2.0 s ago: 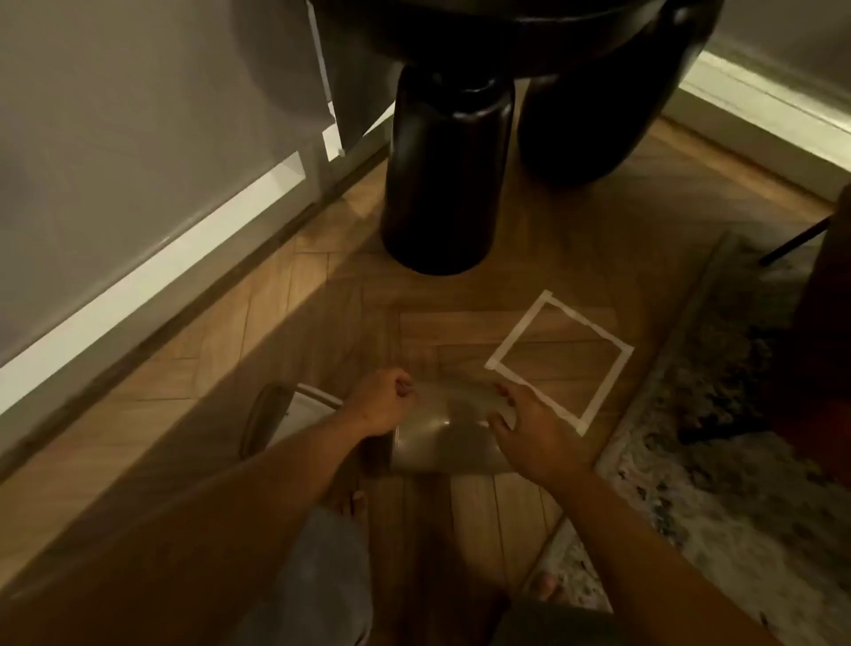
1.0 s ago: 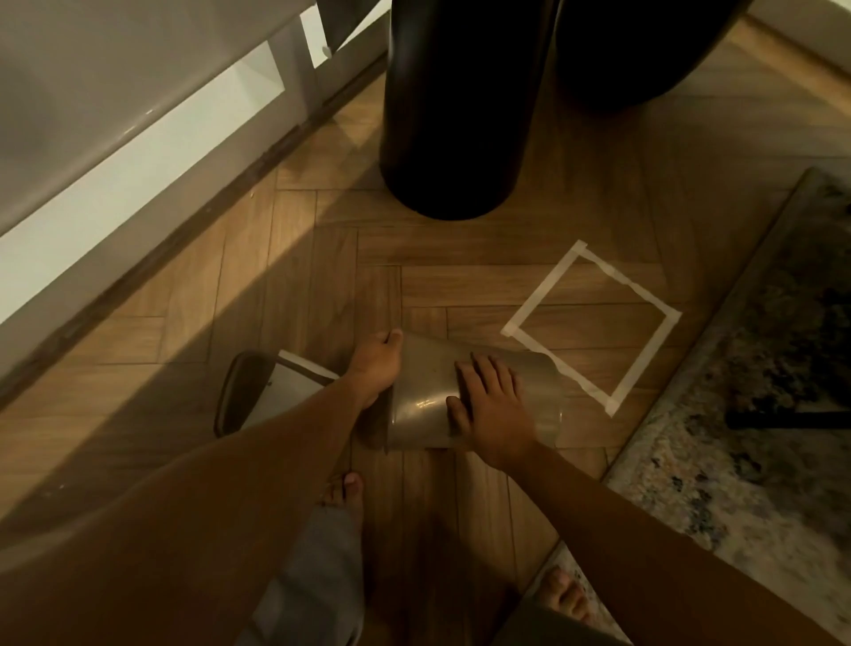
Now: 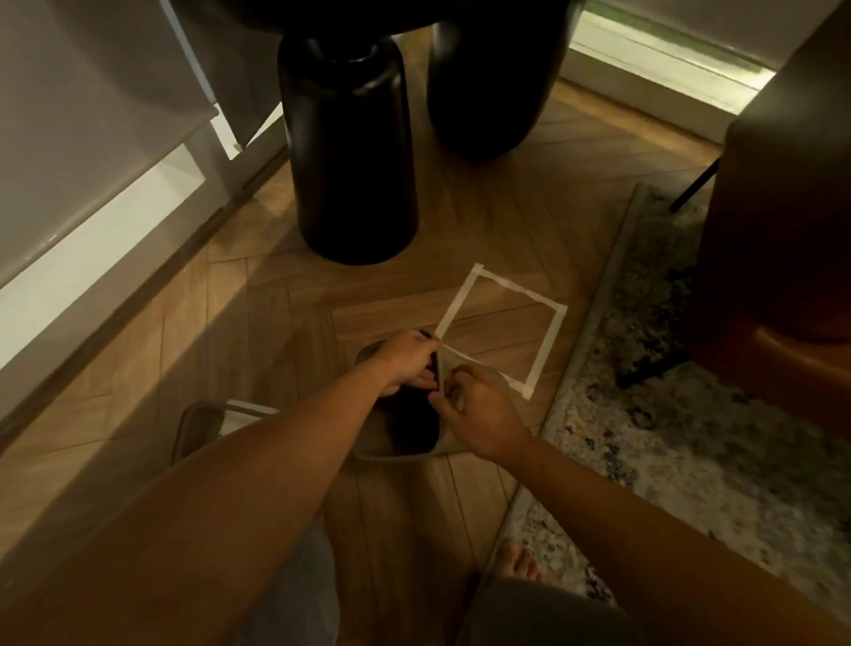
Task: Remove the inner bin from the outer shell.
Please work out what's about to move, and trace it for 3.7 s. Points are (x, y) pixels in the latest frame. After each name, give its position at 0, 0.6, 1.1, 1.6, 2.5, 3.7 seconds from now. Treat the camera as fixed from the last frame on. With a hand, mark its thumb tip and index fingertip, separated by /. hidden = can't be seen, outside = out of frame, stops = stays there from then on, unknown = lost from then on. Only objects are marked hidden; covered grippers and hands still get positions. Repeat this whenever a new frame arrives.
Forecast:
taupe plastic trash can body: (419, 404) (432, 386) (435, 368) (459, 352) (468, 381) (454, 407)
left hand: (439, 342)/(441, 353) (413, 338)/(382, 324) (397, 347)/(389, 354) (427, 393)/(412, 304) (429, 426)/(421, 323) (414, 411)/(409, 341)
right hand: (435, 394)/(447, 403) (471, 380)/(481, 394) (487, 364)/(488, 371) (468, 401)/(503, 347) (468, 443)/(511, 378) (452, 430)/(505, 373)

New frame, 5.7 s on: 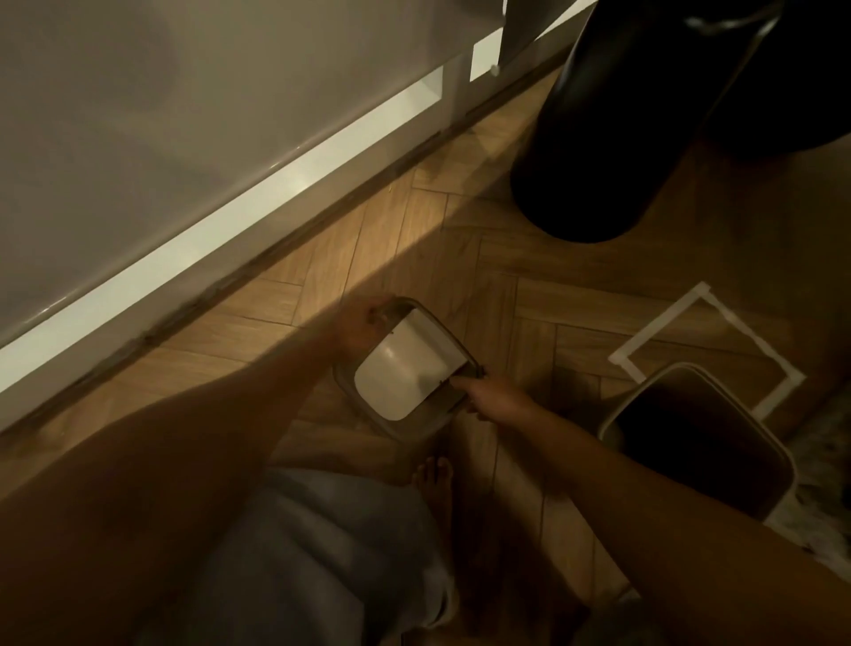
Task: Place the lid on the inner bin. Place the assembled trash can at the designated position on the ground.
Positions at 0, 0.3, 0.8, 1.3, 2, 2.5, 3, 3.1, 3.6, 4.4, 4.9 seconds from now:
taupe lid with white swing flap: (408, 369) (442, 349) (631, 393) outside outside outside (821, 411) (793, 415) (730, 431) (700, 455) (696, 454)
left hand: (390, 314)/(399, 300) (420, 264)/(427, 259) (642, 277)/(640, 279) outside/(836, 339) outside/(844, 364) outside/(793, 390) (772, 353)/(720, 340) (755, 362)/(712, 348) (710, 390)/(674, 373) (603, 415)/(604, 416) (592, 414)/(608, 420)
right hand: (449, 376)/(459, 371) (501, 357)/(501, 354) (711, 400)/(724, 358) outside outside outside outside outside/(821, 489) (778, 508)/(766, 485) (743, 544)/(727, 539) (735, 554)/(733, 530)

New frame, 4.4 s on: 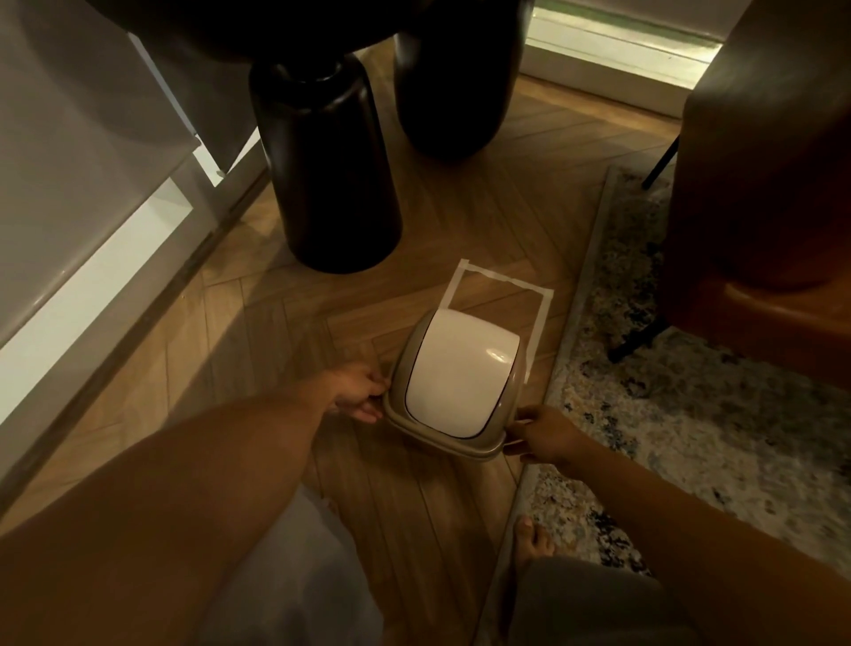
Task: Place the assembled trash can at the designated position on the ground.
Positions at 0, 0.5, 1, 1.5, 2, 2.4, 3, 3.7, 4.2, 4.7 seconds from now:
taupe plastic trash can body: hidden hidden hidden hidden hidden hidden hidden (496, 320) (514, 275) (518, 255)
taupe lid with white swing flap: (457, 380) (456, 380) (452, 380) (451, 377) (456, 379) (463, 380) (469, 357) (506, 277) (526, 225) (530, 202)
left hand: (385, 389)/(387, 389) (379, 392)/(388, 390) (429, 324)/(436, 305) (418, 327)/(432, 305) (431, 337)/(424, 310) (437, 434)/(418, 332) (445, 393)/(419, 321) (486, 311)/(461, 250) (510, 252)/(488, 213) (514, 223)/(496, 188)
right hand: (506, 423)/(504, 427) (506, 434)/(509, 419) (501, 358)/(498, 335) (501, 357)/(504, 329) (496, 375)/(506, 335) (457, 452)/(518, 373) (468, 421)/(524, 350) (507, 333)/(547, 276) (526, 275)/(564, 224) (534, 255)/(567, 208)

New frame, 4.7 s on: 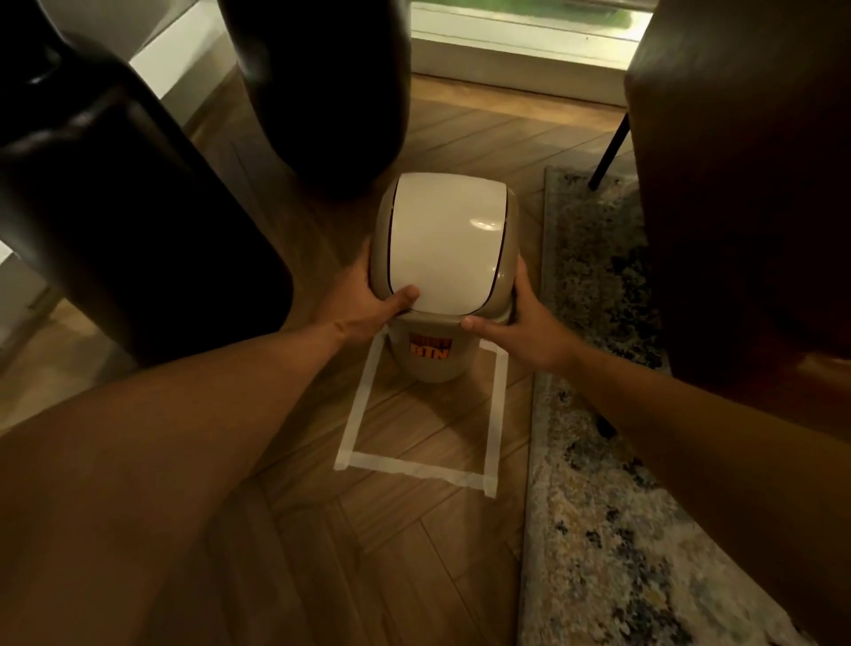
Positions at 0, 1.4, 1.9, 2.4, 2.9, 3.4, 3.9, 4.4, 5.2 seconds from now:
taupe plastic trash can body: (435, 349) (422, 357) (428, 422) (428, 439) (426, 432) (425, 426) (421, 423) (423, 424) (422, 417)
taupe lid with white swing flap: (445, 245) (433, 256) (445, 318) (445, 329) (446, 321) (443, 316) (445, 312) (443, 313) (443, 307)
left hand: (423, 285)/(390, 230) (392, 316)/(367, 269) (388, 387)/(372, 320) (408, 415)/(364, 261) (407, 409)/(366, 270) (406, 395)/(366, 250) (419, 386)/(369, 254) (415, 388)/(374, 283) (410, 383)/(380, 276)
right hand: (467, 327)/(504, 245) (461, 331)/(486, 270) (475, 405)/(515, 338) (456, 420)/(536, 287) (442, 413)/(531, 283) (448, 409)/(516, 273) (435, 400)/(512, 297) (434, 400)/(519, 297) (431, 391)/(524, 294)

